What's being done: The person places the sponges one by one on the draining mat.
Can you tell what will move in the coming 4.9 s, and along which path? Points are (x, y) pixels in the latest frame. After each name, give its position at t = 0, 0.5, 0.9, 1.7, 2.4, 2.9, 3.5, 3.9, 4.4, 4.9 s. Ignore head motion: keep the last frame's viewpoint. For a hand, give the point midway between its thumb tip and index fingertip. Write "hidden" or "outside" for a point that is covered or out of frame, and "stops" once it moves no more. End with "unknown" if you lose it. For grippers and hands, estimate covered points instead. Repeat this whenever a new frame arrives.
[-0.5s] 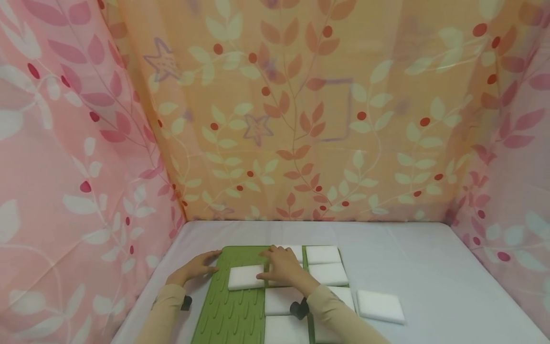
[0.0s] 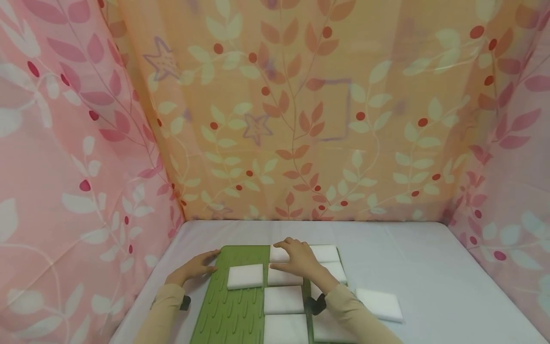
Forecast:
white rectangular sponge: (380, 305) (380, 305) (380, 305) (380, 305) (380, 305) (380, 305) (381, 303) (380, 295) (359, 282) (329, 276)
right hand: (271, 258) (293, 254) (306, 256) (330, 268) (353, 285) (368, 299) (378, 307) (378, 298) (357, 285) (326, 279)

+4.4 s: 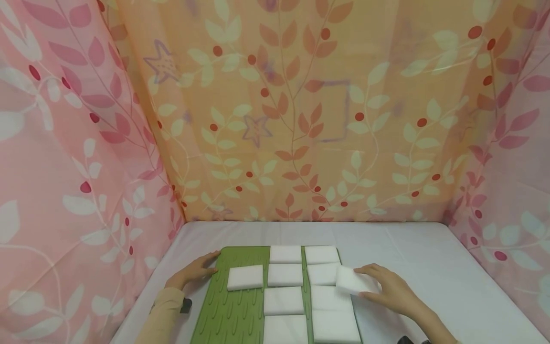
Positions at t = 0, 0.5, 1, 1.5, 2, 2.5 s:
white rectangular sponge: (356, 282) (326, 276) (293, 277) (261, 285) (240, 299) (237, 310)
right hand: (357, 286) (325, 280) (292, 282) (259, 290) (238, 305) (234, 314)

